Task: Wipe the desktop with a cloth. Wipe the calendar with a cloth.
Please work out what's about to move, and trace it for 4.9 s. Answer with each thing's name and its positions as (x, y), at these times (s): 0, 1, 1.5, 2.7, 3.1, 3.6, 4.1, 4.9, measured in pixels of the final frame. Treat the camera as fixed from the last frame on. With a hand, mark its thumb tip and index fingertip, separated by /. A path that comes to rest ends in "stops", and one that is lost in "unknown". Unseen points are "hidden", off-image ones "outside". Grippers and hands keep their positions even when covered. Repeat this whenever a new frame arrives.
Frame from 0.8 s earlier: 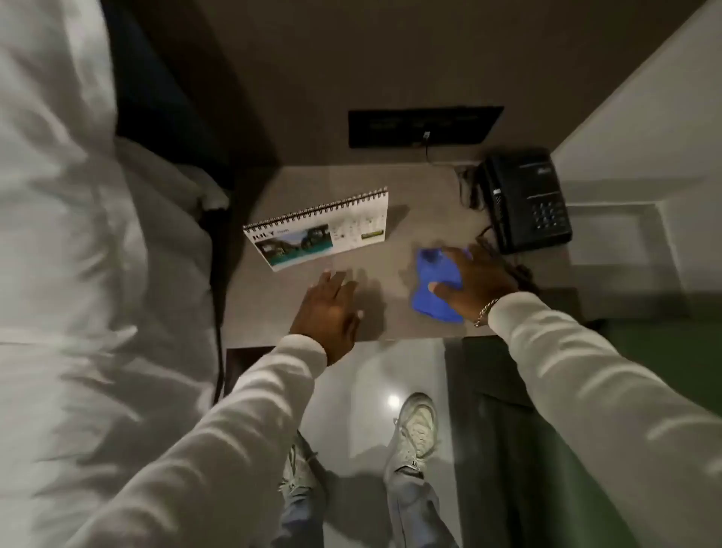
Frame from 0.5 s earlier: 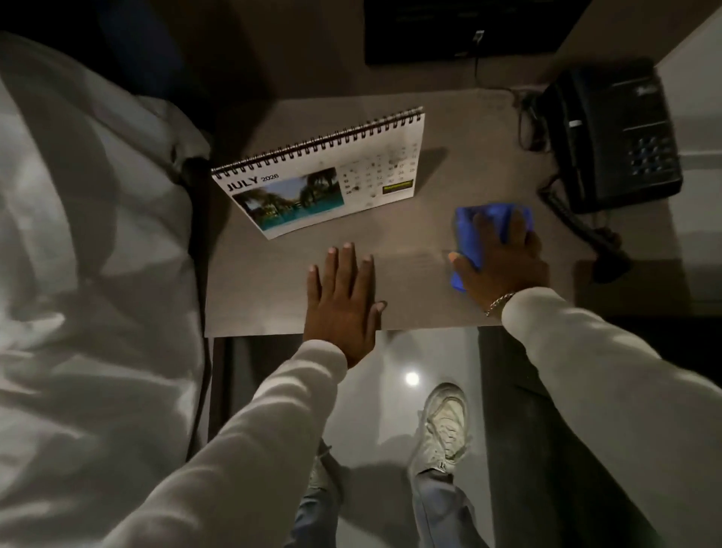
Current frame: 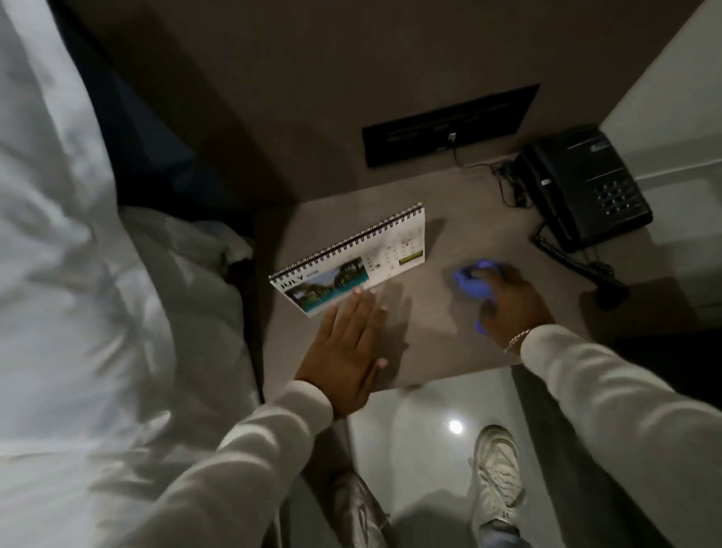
blue cloth: (478, 287) (371, 281) (382, 279) (378, 281) (402, 264) (412, 257) (411, 257) (392, 269)
left hand: (383, 360)/(380, 306) (335, 305)/(368, 223) (339, 303)/(366, 222) (341, 297)/(367, 228) (338, 297)/(367, 231) (338, 298)/(367, 232) (339, 295)/(370, 233) (333, 282)/(367, 229)
right hand: (489, 313)/(473, 273) (354, 277)/(373, 252) (370, 271)/(390, 252) (367, 280)/(393, 263) (397, 262)/(419, 245) (404, 259)/(423, 240) (402, 261)/(421, 246) (382, 265)/(409, 250)

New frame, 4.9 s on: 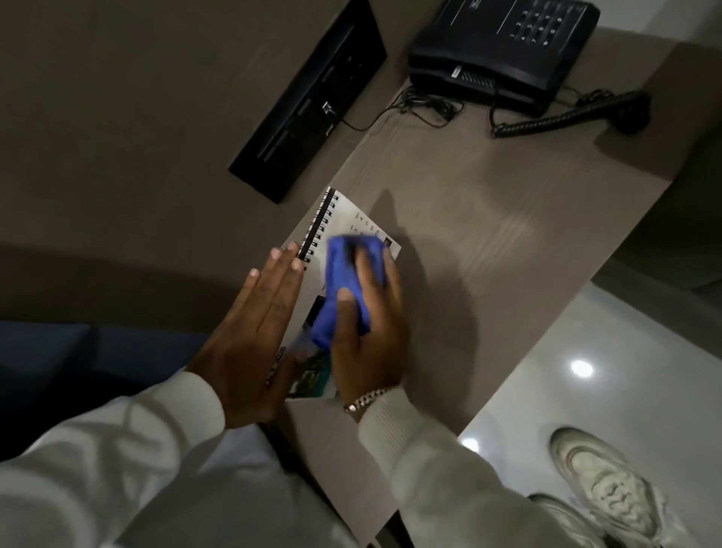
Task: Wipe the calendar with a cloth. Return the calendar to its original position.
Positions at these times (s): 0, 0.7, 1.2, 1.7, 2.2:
blue cloth: (347, 282) (351, 265) (383, 357) (495, 206) (504, 236)
spiral-bound desk calendar: (325, 294) (323, 293) (328, 288) (315, 289) (303, 305)
left hand: (313, 347)/(300, 261) (306, 340)/(298, 262) (317, 345)/(299, 265) (274, 343)/(230, 307) (191, 398)/(253, 371)
right hand: (349, 285)/(364, 245) (351, 265)/(374, 228) (392, 354)/(370, 315) (494, 253)/(476, 201) (308, 167)/(319, 157)

